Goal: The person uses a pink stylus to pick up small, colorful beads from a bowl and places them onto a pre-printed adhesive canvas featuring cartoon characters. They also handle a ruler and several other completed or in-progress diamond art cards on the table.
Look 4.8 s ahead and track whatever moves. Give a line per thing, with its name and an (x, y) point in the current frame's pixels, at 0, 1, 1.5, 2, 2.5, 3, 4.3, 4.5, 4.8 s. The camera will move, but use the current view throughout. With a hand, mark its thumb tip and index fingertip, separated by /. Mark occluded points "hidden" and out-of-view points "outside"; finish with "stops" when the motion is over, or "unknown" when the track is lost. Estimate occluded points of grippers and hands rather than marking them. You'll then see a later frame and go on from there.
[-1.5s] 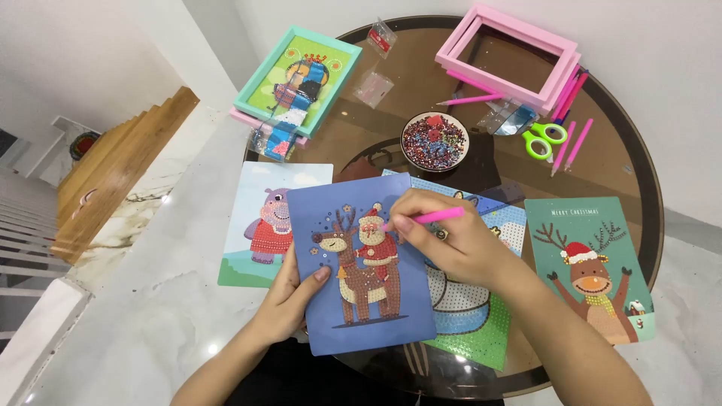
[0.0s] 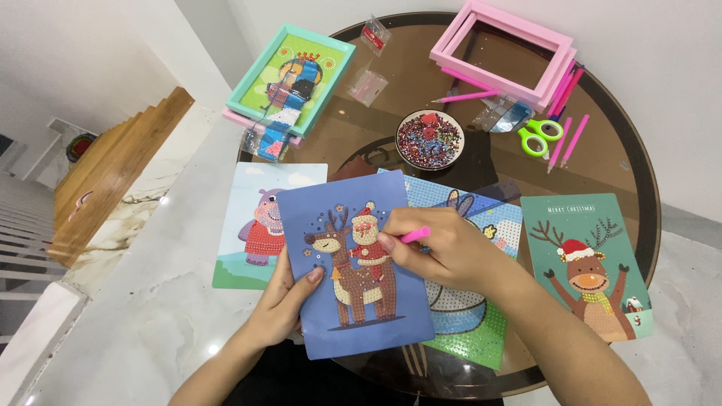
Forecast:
blue Santa and reindeer card: (355, 264) (355, 260) (354, 252) (439, 270) (645, 194) (650, 169) (615, 178) stops
pink stylus pen: (406, 238) (554, 259) (721, 351) (572, 361) outside outside hidden hidden hidden
left hand: (317, 269)/(317, 228) (318, 268)/(315, 225) (320, 266)/(317, 225) (384, 309)/(386, 251) (374, 305)/(380, 268) (368, 294)/(375, 262) (376, 284)/(385, 254) stops
right hand: (385, 240)/(396, 254) (528, 243)/(484, 240) (618, 348)/(633, 347) (520, 353)/(556, 385) (689, 260)/outside (694, 235)/outside unknown

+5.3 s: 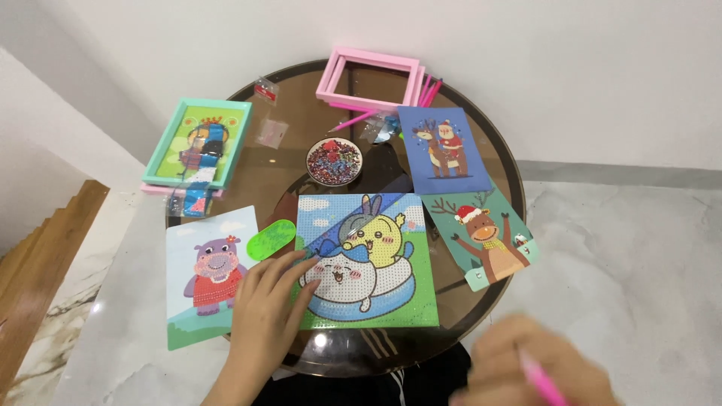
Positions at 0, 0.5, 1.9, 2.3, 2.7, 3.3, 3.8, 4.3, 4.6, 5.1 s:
pink stylus pen: (546, 386) (361, 113) (361, 123) (362, 119) (368, 115) (448, 77) (390, 95) (360, 126) stops
translucent purple ruler: (351, 222) (351, 222) (351, 222) (351, 222) (341, 228) (284, 167) (206, 172) (230, 190) (289, 215) (292, 221)
left hand: (315, 283)/(314, 257) (321, 282)/(318, 255) (316, 296)/(311, 262) (292, 285)/(285, 252) (292, 285)/(290, 249) (253, 274)/(253, 241) (231, 278)/(242, 264) (247, 272)/(249, 254) (282, 282)/(273, 235) (275, 293)/(269, 246)
right hand: (513, 367)/(484, 356) (342, 110)/(341, 107) (349, 129)/(360, 142) (350, 122)/(355, 135) (355, 114)/(359, 126) (447, 69)/(436, 70) (376, 92)/(377, 93) (352, 126)/(350, 128) (354, 121)/(353, 124) (354, 119)/(353, 122)

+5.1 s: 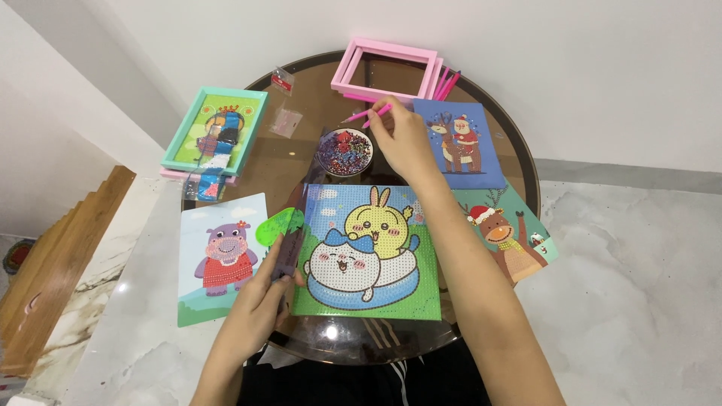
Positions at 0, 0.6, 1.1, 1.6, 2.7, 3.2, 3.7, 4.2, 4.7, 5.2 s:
pink stylus pen: (377, 116) (375, 117) (359, 126) (349, 137) (347, 141) (349, 139) (357, 125) (365, 123) (364, 124) (371, 121)
translucent purple ruler: (303, 210) (302, 211) (294, 204) (289, 203) (291, 205) (291, 203) (290, 203) (278, 198) (297, 208) (295, 201)
left hand: (283, 279)/(280, 233) (281, 279)/(281, 233) (275, 277)/(271, 230) (274, 277)/(268, 230) (273, 277)/(270, 231) (273, 277)/(270, 232) (272, 277)/(268, 232) (267, 276)/(262, 229) (278, 277)/(279, 233) (276, 277)/(275, 233)
right hand: (369, 113)/(369, 116) (368, 115)/(367, 118) (353, 128)/(349, 126) (340, 140)/(332, 134) (339, 146)/(330, 139) (339, 143)/(330, 135) (359, 116)/(351, 120) (371, 105)/(365, 119) stops

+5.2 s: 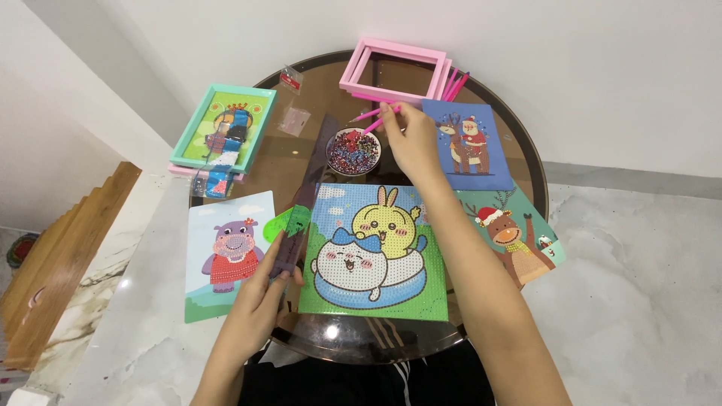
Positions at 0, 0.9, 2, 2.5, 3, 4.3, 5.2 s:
right hand: (381, 106)/(377, 121) (376, 118)/(377, 132) stops

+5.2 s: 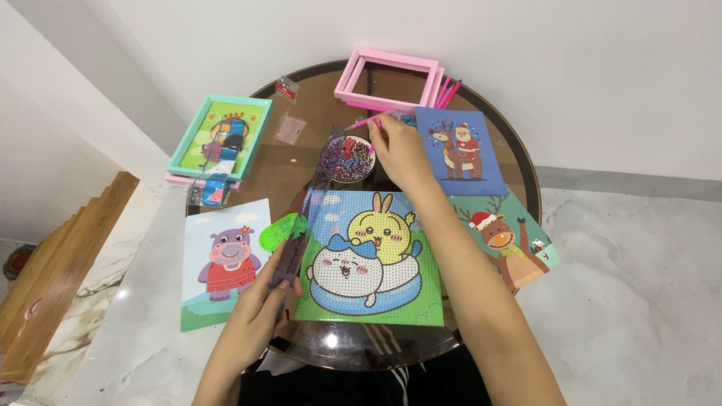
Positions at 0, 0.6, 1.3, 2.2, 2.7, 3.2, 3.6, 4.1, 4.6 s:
pink stylus pen: (375, 136) (374, 138) (378, 129) (375, 152) (374, 164) (373, 138) (374, 133) (374, 131) (379, 128)
right hand: (369, 124)/(372, 140) (369, 124)/(368, 137) (379, 112)/(375, 128) (376, 129)/(373, 143) (366, 146)/(370, 162) (376, 120)/(368, 132) (377, 117)/(370, 127) (376, 116)/(369, 125) (383, 110)/(376, 121)

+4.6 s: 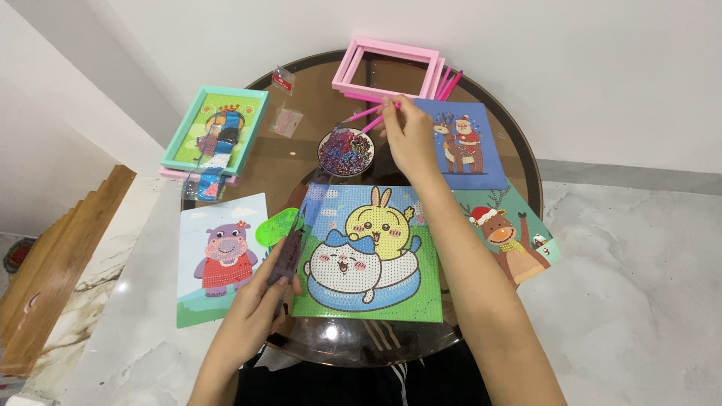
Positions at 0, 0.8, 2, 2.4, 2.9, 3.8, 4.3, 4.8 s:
pink stylus pen: (379, 120) (373, 130) (370, 133) (372, 129) (354, 123) (254, 240) (260, 227) (262, 226)
translucent purple ruler: (310, 209) (308, 208) (308, 208) (307, 208) (225, 178) (24, 211) (128, 201) (115, 197)
left hand: (283, 281)/(286, 237) (283, 281)/(286, 236) (282, 281)/(286, 237) (282, 281)/(284, 237) (231, 273)/(215, 231) (115, 280)/(115, 263) (178, 274)/(174, 290) (186, 283)/(169, 295)
right hand: (383, 102)/(376, 113) (366, 117)/(364, 124) (362, 120)/(360, 123) (366, 116)/(364, 125) (366, 107)/(354, 120) (267, 238)/(251, 236) (272, 222)/(257, 222) (271, 222)/(256, 225)

